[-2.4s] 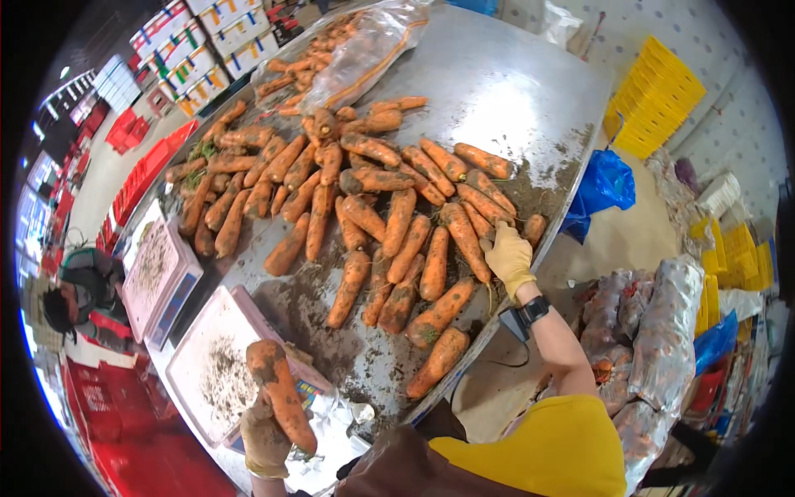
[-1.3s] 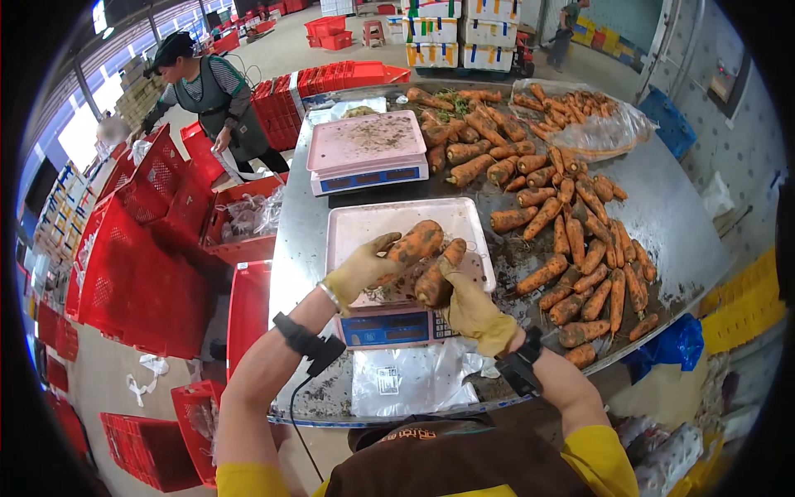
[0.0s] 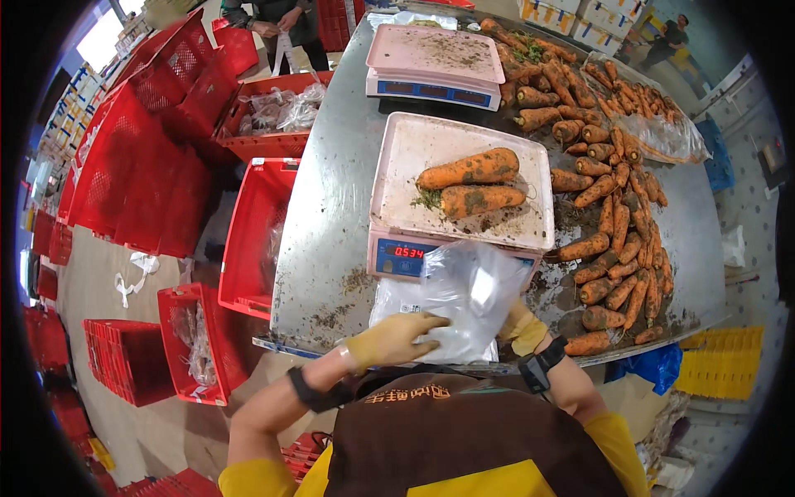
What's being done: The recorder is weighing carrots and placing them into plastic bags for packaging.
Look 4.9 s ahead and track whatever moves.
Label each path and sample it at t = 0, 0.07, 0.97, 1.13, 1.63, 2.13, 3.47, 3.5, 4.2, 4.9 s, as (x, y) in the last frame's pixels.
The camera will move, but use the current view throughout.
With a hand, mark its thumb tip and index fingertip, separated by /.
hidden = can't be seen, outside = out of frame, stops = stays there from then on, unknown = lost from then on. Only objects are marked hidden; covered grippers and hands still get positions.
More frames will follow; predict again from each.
clear plastic bag: (472, 292) (499, 278) (467, 256) (475, 248) (506, 189) (556, 233) hidden hidden (426, 270) (461, 205)
left hand: (432, 342)/(441, 322) (450, 349)/(457, 329) (173, 201)/(190, 178) (52, 229)/(56, 219) (56, 156)/(56, 154) (123, 251)/(122, 244) (141, 272)/(141, 264) (149, 270)/(148, 261) (402, 277)/(422, 281) (398, 258)/(406, 253)
right hand: (483, 282)/(472, 272) (500, 281)/(489, 269) (490, 241)/(485, 226) (504, 236)/(495, 223) (558, 216)/(550, 199) (590, 223)/(582, 210) (502, 177)/(491, 160) (510, 181)/(499, 164) (457, 262)/(439, 241) (532, 221)/(518, 203)

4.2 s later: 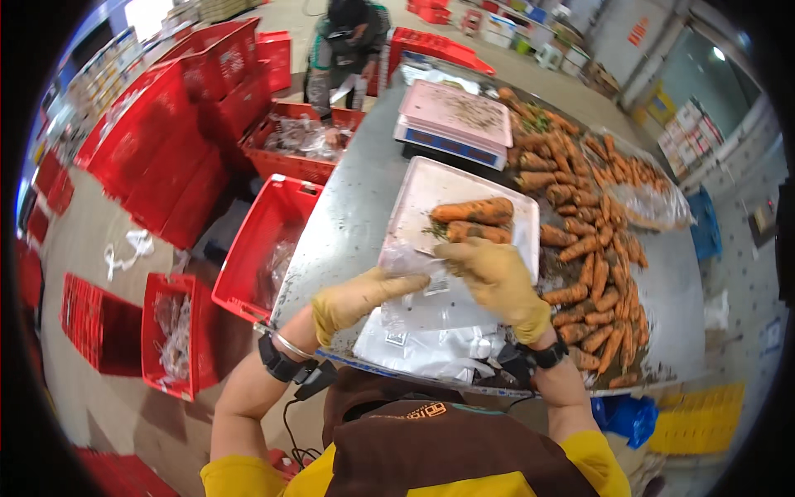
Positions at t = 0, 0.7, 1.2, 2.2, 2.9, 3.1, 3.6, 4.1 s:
clear plastic bag: (429, 283) (478, 240) (508, 279) (442, 269) (472, 254) (473, 253) (469, 191) (474, 209)
left hand: (416, 273)/(427, 286) (409, 266)/(415, 266) (457, 273)/(462, 273) (397, 278)/(401, 256) (377, 240)/(371, 215) (434, 253)/(439, 180) (398, 172)/(397, 161) (430, 214)/(432, 203)
right hand: (458, 272)/(446, 252) (519, 246)/(509, 233) (550, 276)/(535, 268) (485, 293)/(474, 282) (544, 265)/(540, 250) (513, 263)/(509, 234) (538, 179)/(532, 168) (519, 224)/(511, 206)

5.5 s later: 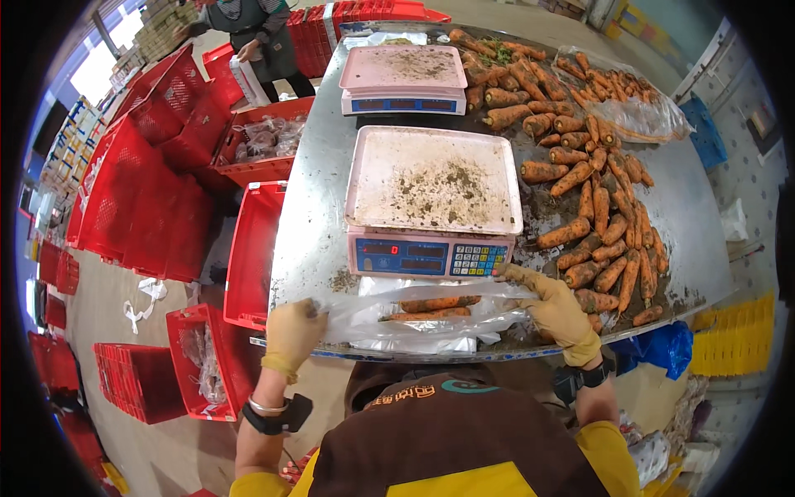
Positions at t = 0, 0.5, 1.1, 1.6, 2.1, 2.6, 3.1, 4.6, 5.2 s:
thick muddy carrot: (437, 302) (438, 312) (447, 311) (440, 320) (435, 316) (432, 314) hidden hidden hidden
medium muddy carrot: (429, 316) (434, 332) (428, 328) (436, 337) (434, 335) (432, 334) hidden hidden hidden
clear plastic bag: (422, 312) (422, 314) (440, 309) (432, 315) (428, 332) (430, 312) (444, 323) (277, 265) hidden
left hand: (322, 315)/(318, 309) (354, 344)/(367, 331) (393, 310)/(408, 312) (365, 332)/(389, 305) (438, 346)/(446, 337) (382, 314)/(391, 327) (439, 323)/(442, 302) (237, 267)/(246, 268) (256, 253)/(260, 237)
right hand: (516, 302)/(505, 275) (509, 338)/(484, 306) (530, 302)/(512, 266) (526, 322)/(508, 285) (459, 346)/(424, 321) (481, 291)/(463, 280) (457, 319)/(418, 297) (454, 299)/(450, 286) (584, 303)/(592, 289)

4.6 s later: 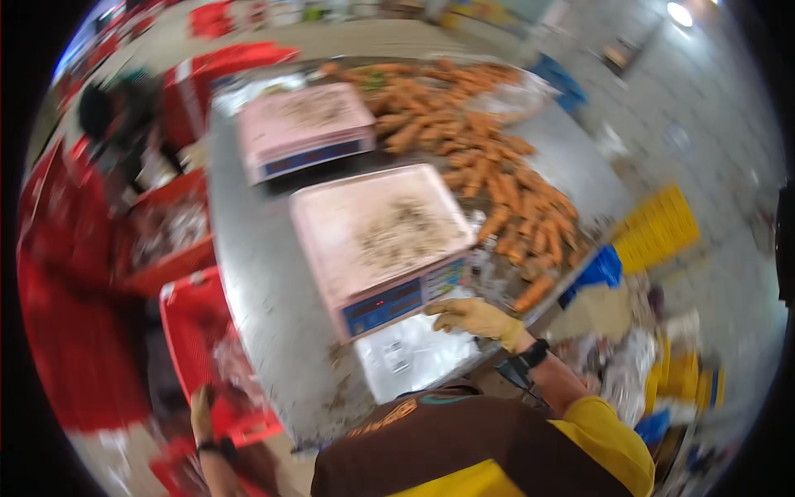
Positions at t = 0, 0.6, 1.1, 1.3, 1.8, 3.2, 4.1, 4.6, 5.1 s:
large tapered carrot: (537, 266) (537, 265) (559, 248) (543, 261) (478, 281) (470, 243) (457, 244) (449, 254) (462, 246)
dark mud-caked carrot: hidden hidden hidden hidden hidden hidden (518, 209) (516, 244) (516, 244)
left hand: (200, 388)/(208, 385) (267, 374)/(251, 354) (468, 306)/(466, 297) (503, 309)/(488, 266) (454, 315)/(439, 310) (459, 280)/(434, 262) (443, 272)/(428, 270) (426, 284)/(425, 277) (456, 270)/(430, 268)
right hand: (447, 320)/(434, 311) (529, 272)/(530, 259) (565, 246)/(566, 231) (541, 253)/(528, 239) (539, 205)/(541, 203) (528, 182)/(526, 180) (545, 197)/(532, 192) (523, 217)/(527, 195) (488, 184)/(481, 185)

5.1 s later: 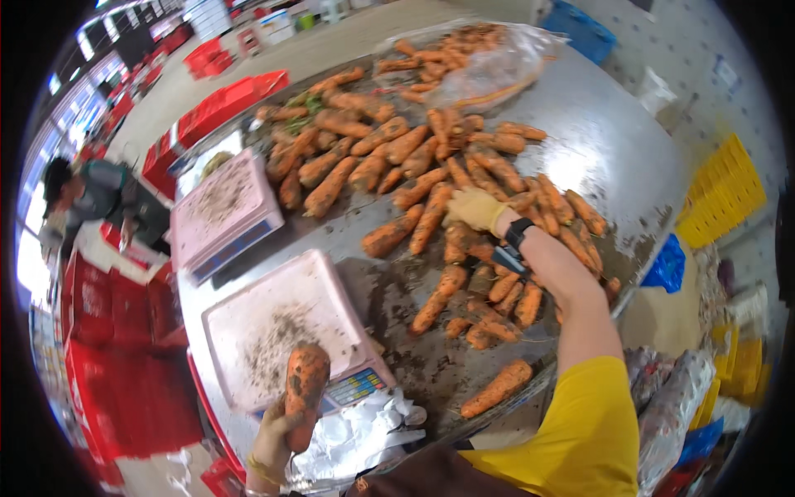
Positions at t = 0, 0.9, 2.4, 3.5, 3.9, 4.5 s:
large tapered carrot: (304, 391) (251, 390) (253, 344) stops
slim muddy carrot: (457, 239) (366, 397) (282, 374) stops
clear plastic bag: (354, 437) (354, 437) (348, 429) (308, 414) (306, 422) (318, 420)
left hand: (299, 416)/(306, 390) (266, 409)/(231, 375) (298, 444)/(303, 438) (278, 470)/(281, 443) (275, 475)/(270, 449) (296, 435)/(285, 407)
right hand: (463, 213)/(454, 215) (410, 369)/(365, 358) (354, 433)/(345, 419) (355, 403)/(339, 389) (323, 414)/(318, 416) (318, 421)/(312, 421)

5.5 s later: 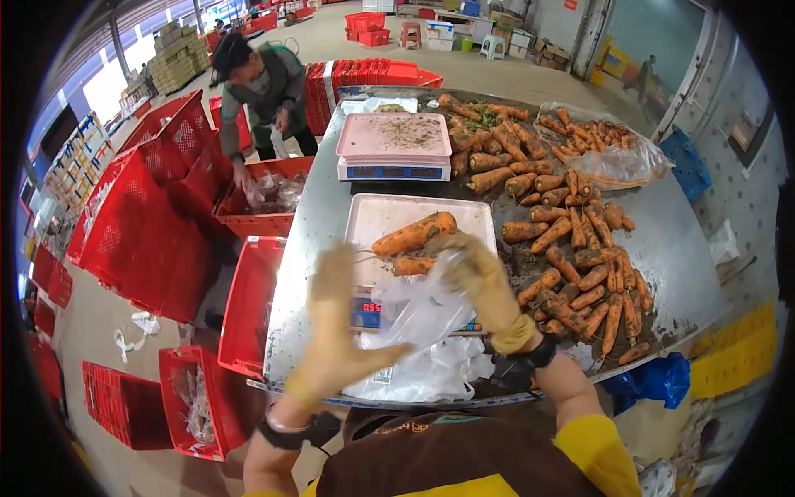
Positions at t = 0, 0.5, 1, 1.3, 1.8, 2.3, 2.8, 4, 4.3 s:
large tapered carrot: (415, 234) (415, 234) (415, 234) (427, 233) (414, 223) (410, 227) (423, 349) (419, 364) (387, 384)
slim muddy carrot: (420, 265) (420, 265) (420, 265) (428, 262) (407, 239) (411, 244) (416, 359) (414, 382) (387, 398)
clear plastic bag: (416, 311) (397, 205) (423, 221) (430, 259) (422, 229) (423, 244) (414, 352) (411, 362) (401, 378)
left hand: (358, 317)/(331, 251) (326, 226)/(326, 203) (378, 237)/(376, 224) (402, 288)/(386, 256) (361, 222)/(357, 224) (348, 229)/(362, 231) (382, 309)/(385, 314) (310, 335)/(309, 323) (343, 369)/(363, 356)
right hand: (455, 265)/(446, 242) (481, 187)/(471, 169) (477, 223)/(469, 213) (477, 277)/(474, 261) (488, 208)/(488, 202) (530, 222)/(512, 192) (486, 343)/(468, 335) (506, 332)/(491, 327) (484, 365)/(467, 344)

